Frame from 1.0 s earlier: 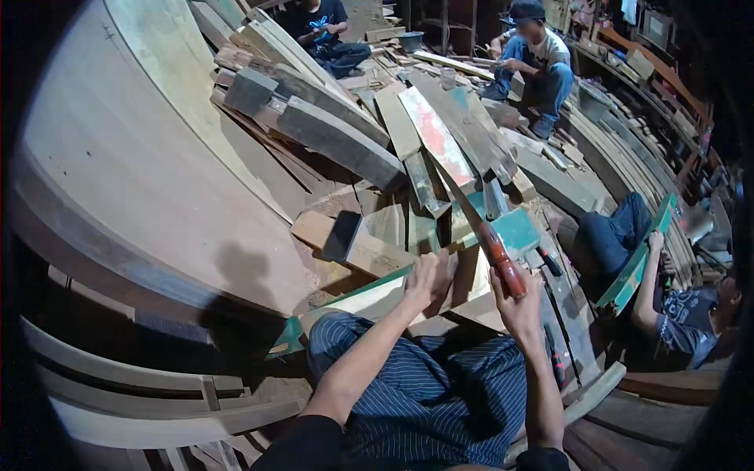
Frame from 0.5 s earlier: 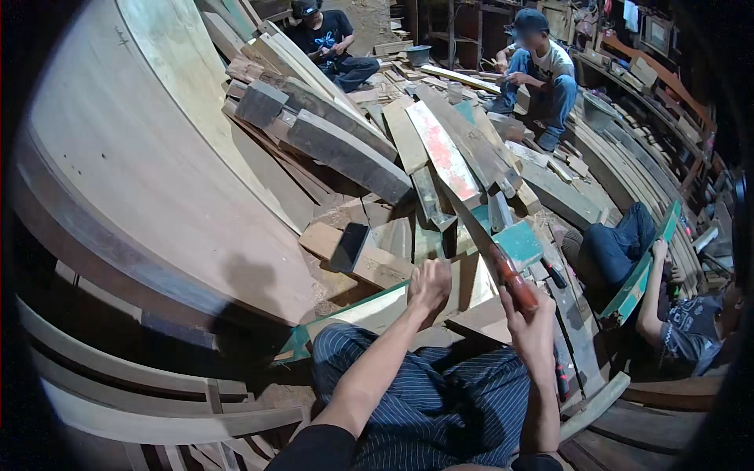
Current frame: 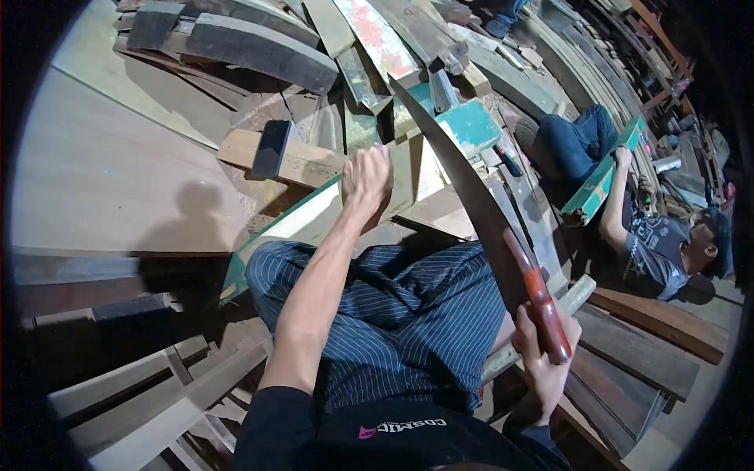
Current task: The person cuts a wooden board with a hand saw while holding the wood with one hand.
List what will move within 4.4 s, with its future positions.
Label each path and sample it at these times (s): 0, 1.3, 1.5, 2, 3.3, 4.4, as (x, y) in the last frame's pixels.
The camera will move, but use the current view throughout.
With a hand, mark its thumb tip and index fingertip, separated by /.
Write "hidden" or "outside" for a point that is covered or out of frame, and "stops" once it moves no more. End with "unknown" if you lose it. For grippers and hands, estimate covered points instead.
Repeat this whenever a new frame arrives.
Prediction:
hand saw with reddish wooden handle: (489, 224) (471, 218) (494, 239) (467, 203) (432, 119) (509, 251)
right hand: (519, 313)/(525, 304) (495, 288)/(508, 272) (525, 341)/(533, 333) (489, 273)/(496, 261) (451, 158)/(459, 158) (536, 376)/(549, 355)

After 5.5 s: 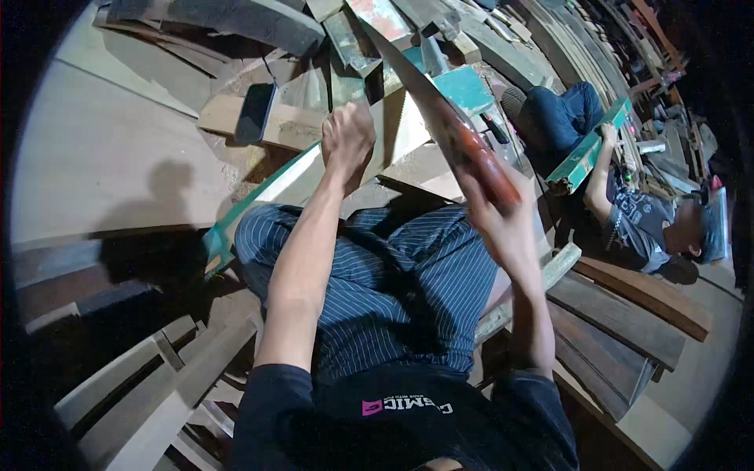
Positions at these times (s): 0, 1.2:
hand saw with reddish wooden handle: (438, 115) (417, 80)
left hand: (358, 116)/(356, 103) (345, 122)/(339, 97)
right hand: (464, 175)/(467, 159) (417, 140)/(428, 123)

